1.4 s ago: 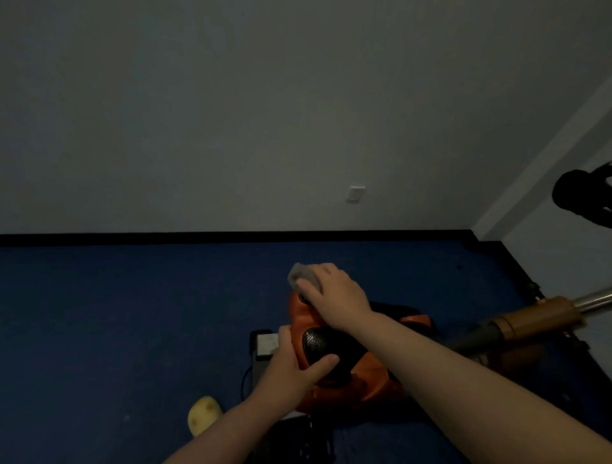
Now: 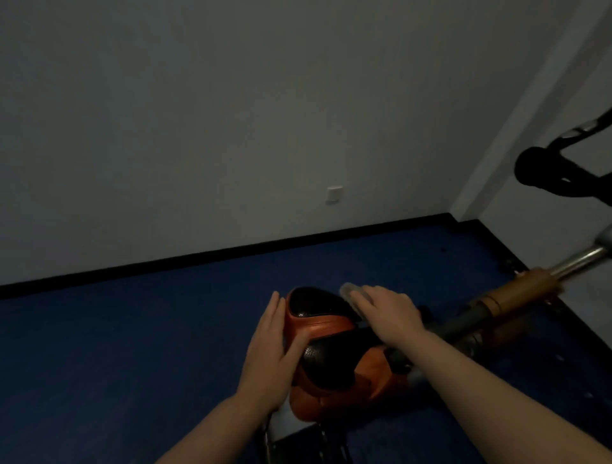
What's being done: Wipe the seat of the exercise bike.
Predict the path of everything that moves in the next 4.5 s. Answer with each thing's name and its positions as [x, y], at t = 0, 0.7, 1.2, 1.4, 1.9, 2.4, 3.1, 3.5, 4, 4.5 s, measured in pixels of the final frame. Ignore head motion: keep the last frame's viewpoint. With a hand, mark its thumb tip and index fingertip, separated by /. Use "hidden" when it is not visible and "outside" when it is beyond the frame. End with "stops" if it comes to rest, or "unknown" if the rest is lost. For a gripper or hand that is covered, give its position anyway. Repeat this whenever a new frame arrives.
gray cleaning rag: [353, 295] [370, 296] [353, 300] [325, 306] [322, 310] [391, 298] [321, 303] [378, 303] [311, 300] [387, 296]
left hand: [308, 329]/[283, 291] [323, 286]/[330, 287] [320, 282]/[334, 290] [316, 278]/[329, 296] [317, 284]/[332, 290] [320, 286]/[334, 287] [311, 274]/[328, 286] [314, 280]/[330, 285] [306, 264]/[328, 285] [309, 268]/[329, 285]
right hand: [354, 292]/[361, 306] [368, 292]/[381, 287] [340, 298]/[364, 286] [296, 310]/[325, 284] [297, 314]/[327, 294] [382, 292]/[412, 290] [306, 306]/[317, 283] [374, 300]/[395, 287] [282, 307]/[296, 278] [385, 291]/[400, 284]

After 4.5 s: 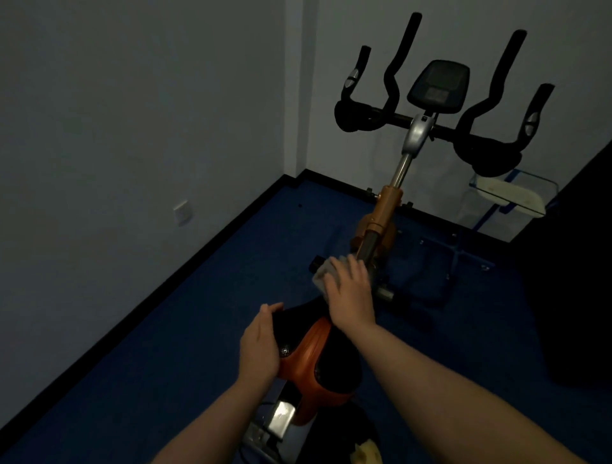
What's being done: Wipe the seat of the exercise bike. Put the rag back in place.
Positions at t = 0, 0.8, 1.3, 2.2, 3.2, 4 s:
gray cleaning rag: [332, 274] [386, 361] [576, 455] outside outside [570, 183]
left hand: [261, 303]/[286, 302] [395, 331]/[396, 318] [601, 410]/[590, 404] outside [611, 204]/[605, 215] [531, 170]/[525, 175]
right hand: [330, 272]/[332, 257] [403, 316]/[369, 303] [583, 390]/[574, 347] outside outside [573, 174]/[572, 179]

